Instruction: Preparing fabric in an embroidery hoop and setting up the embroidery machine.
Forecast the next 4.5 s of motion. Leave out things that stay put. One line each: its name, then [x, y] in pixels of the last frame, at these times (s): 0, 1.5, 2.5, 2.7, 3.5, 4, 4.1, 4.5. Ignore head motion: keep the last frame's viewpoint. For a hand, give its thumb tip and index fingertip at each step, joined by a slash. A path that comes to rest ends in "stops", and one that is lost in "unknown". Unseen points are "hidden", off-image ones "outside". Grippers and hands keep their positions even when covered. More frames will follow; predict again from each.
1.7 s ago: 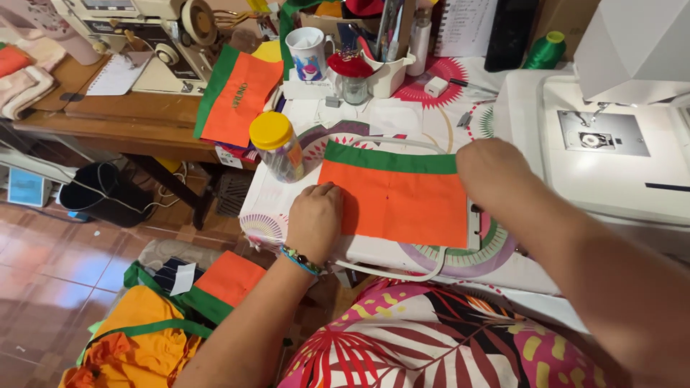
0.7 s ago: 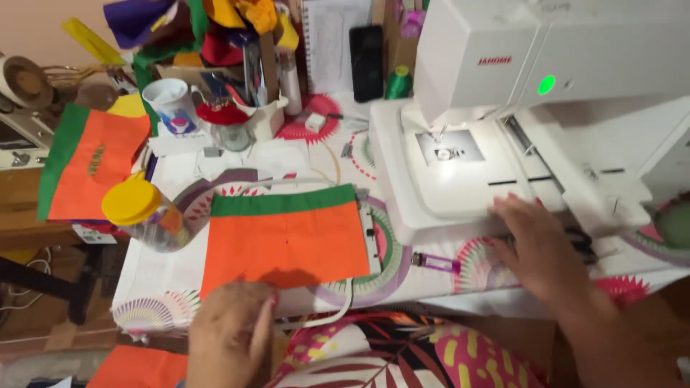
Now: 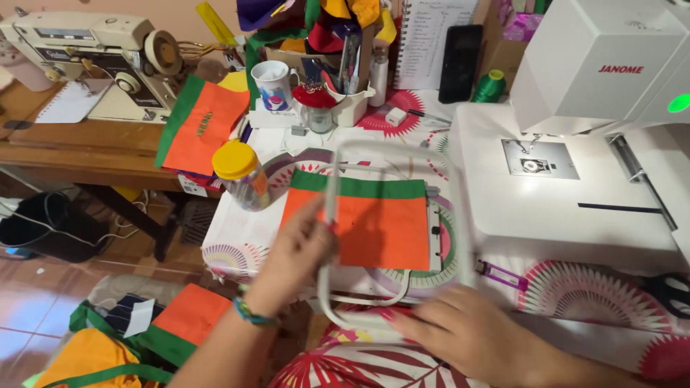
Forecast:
inner embroidery hoop frame: [397, 235] [354, 232] stops
grey hoop clip: [433, 192] [433, 192] [433, 192] [433, 192] [428, 190] [424, 190] [426, 191] [358, 167]
left hand: [329, 228]/[332, 190] [307, 195]/[308, 186] [316, 192]/[314, 167] [312, 190]/[315, 171] [301, 220]/[302, 221] [300, 225]/[297, 223] [297, 221]/[297, 227] [300, 230]/[297, 224]
right hand: [417, 327]/[390, 316] [400, 234]/[401, 206] [401, 234]/[401, 209] [402, 234]/[401, 209] [427, 179]/[432, 181] [428, 198]/[431, 190] [435, 198]/[432, 196] [374, 176]/[370, 170]

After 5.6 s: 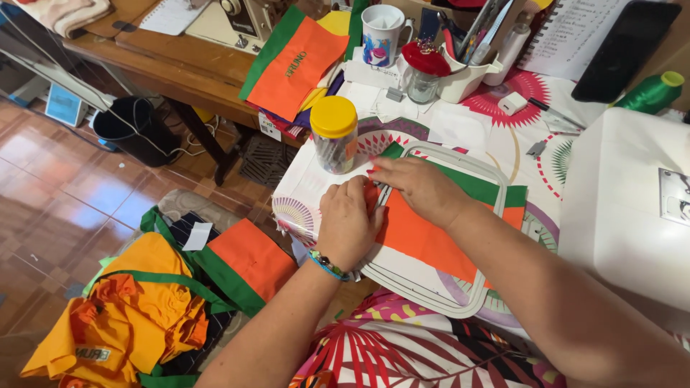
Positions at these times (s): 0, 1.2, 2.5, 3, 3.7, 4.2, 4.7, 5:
grey hoop clip: [537, 149] [537, 149] [521, 255] [504, 244] [498, 245] [496, 243] [490, 247] [490, 247]
left hand: [381, 211]/[366, 184] [380, 200]/[379, 189] [485, 228]/[501, 243] [482, 235]/[507, 225] [483, 238]/[516, 234] [477, 216]/[513, 222] [496, 188]/[543, 173] [508, 179]/[537, 177]
right hand: [396, 178]/[369, 174] [556, 97]/[546, 89] [526, 274]/[520, 248] [512, 249]/[515, 237] [505, 253]/[505, 241] [512, 258]/[499, 233] [482, 297]/[488, 298] [484, 296]/[489, 304]

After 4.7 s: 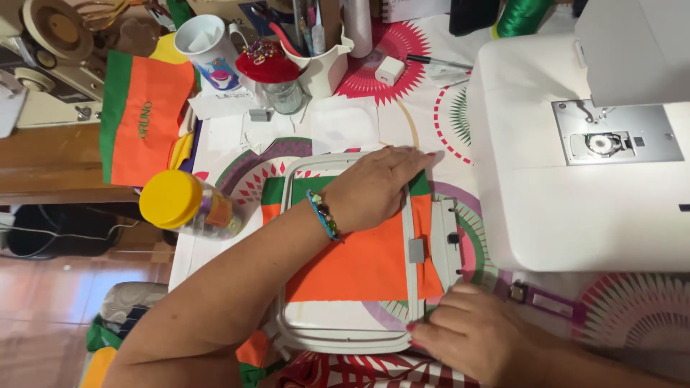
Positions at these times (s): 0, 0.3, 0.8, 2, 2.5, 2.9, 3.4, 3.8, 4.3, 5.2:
orange fabric with green band: [354, 250] [354, 250] [354, 250] [354, 250] [354, 250] [354, 250] [354, 250] [300, 257] [258, 224] [285, 234]
inner embroidery hoop frame: [348, 248] [350, 248] [353, 253] [353, 253] [353, 253] [353, 253] [353, 253] [321, 247] [260, 236] [277, 243]
outer embroidery hoop with bracket: [356, 255] [356, 255] [356, 255] [356, 255] [356, 255] [356, 255] [356, 255] [318, 243] [243, 231] [265, 238]
grey hoop clip: [280, 227] [280, 227] [280, 227] [280, 227] [280, 227] [280, 227] [280, 227] [271, 245] hidden hidden
left hand: [398, 185]/[436, 155] [401, 177]/[427, 167] [360, 211]/[408, 187] [390, 357]/[409, 330] [392, 293]/[389, 228] [392, 332]/[402, 268] [381, 352]/[378, 339] [296, 376]/[294, 346] outside/[248, 345] outside/[302, 365]
right hand: [413, 333]/[421, 330] [418, 328]/[427, 332] [446, 344]/[443, 343] [484, 361]/[468, 349] [486, 369]/[473, 361] [480, 369]/[465, 361] [480, 368]/[466, 360] [481, 369]/[466, 363] [480, 370]/[465, 367] [481, 360]/[448, 329]

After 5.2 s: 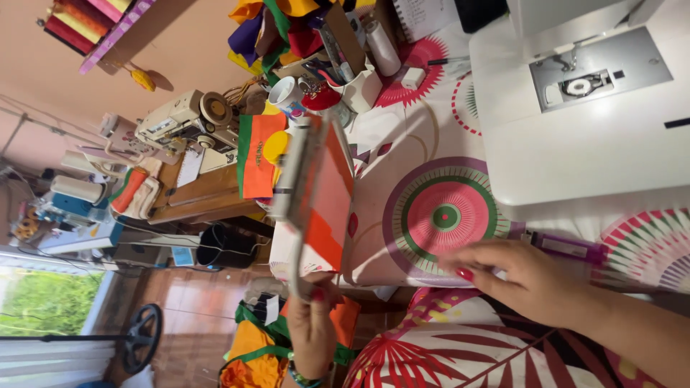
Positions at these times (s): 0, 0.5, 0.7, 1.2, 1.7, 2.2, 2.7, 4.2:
orange fabric with green band: [327, 199] [358, 217] [359, 217] [363, 220] [369, 221] [380, 220] [485, 174] [531, 234]
inner embroidery hoop frame: [321, 205] [372, 220] [373, 219] [376, 222] [385, 223] [397, 226] [499, 187] [537, 241]
outer embroidery hoop with bracket: [316, 205] [379, 218] [380, 218] [383, 221] [392, 223] [404, 227] [508, 191] [545, 246]
grey hoop clip: hidden [337, 228] [336, 228] [334, 230] [335, 229] [341, 227] [413, 166] [443, 222]
grey hoop clip: hidden [397, 195] [401, 193] [410, 198] [426, 200] [442, 201] [600, 167] [653, 272]
left hand: [318, 290]/[331, 277] [392, 304]/[391, 282] [392, 306]/[390, 282] [396, 307]/[394, 286] [401, 307]/[400, 292] [342, 290]/[365, 299] [413, 250]/[433, 222] [447, 301]/[459, 269]
right hand: [466, 275]/[436, 252] [415, 274]/[393, 241] [426, 266]/[411, 244] [417, 274]/[395, 258] [434, 263]/[421, 258] [440, 266]/[426, 258] [609, 237]/[577, 217] [626, 113]/[631, 127]

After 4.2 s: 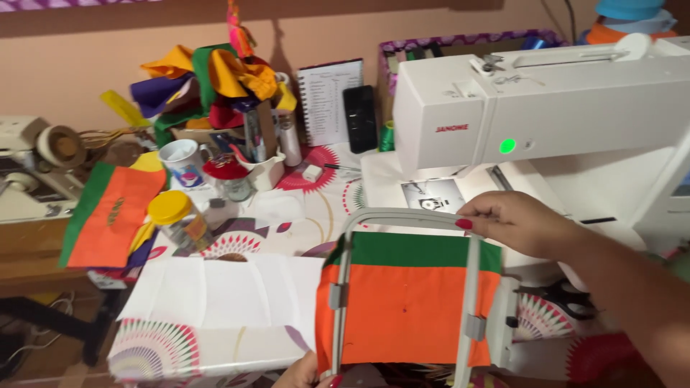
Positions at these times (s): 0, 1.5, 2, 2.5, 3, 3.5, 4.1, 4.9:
orange fabric with green band: [408, 302] [398, 246] [401, 199] [418, 208] [423, 201] [422, 186] [424, 190] [429, 191]
inner embroidery hoop frame: [405, 310] [398, 252] [405, 207] [423, 215] [428, 212] [424, 193] [428, 197] [434, 197]
outer embroidery hoop with bracket: [412, 314] [404, 256] [410, 212] [427, 221] [431, 217] [427, 198] [432, 202] [438, 200]
grey hoop clip: [337, 295] [336, 241] [348, 199] [361, 200] [361, 200] [363, 178] [368, 179] [371, 180]
grey hoop clip: [473, 327] [460, 244] [457, 194] [477, 205] [480, 198] [472, 178] [477, 181] [479, 180]
left hand: [337, 375]/[346, 342] [353, 298]/[343, 272] [361, 255]/[366, 250] [375, 261]/[365, 261] [388, 282]/[379, 241] [392, 250]/[380, 226] [385, 256]/[372, 221] [396, 252]/[377, 220]
right hand: [461, 222]/[460, 231] [443, 157]/[433, 148] [438, 165]/[432, 146] [542, 327]/[503, 295] [565, 272]/[527, 251] [513, 209]/[491, 176] [516, 206]/[500, 169] [524, 342]/[501, 291]

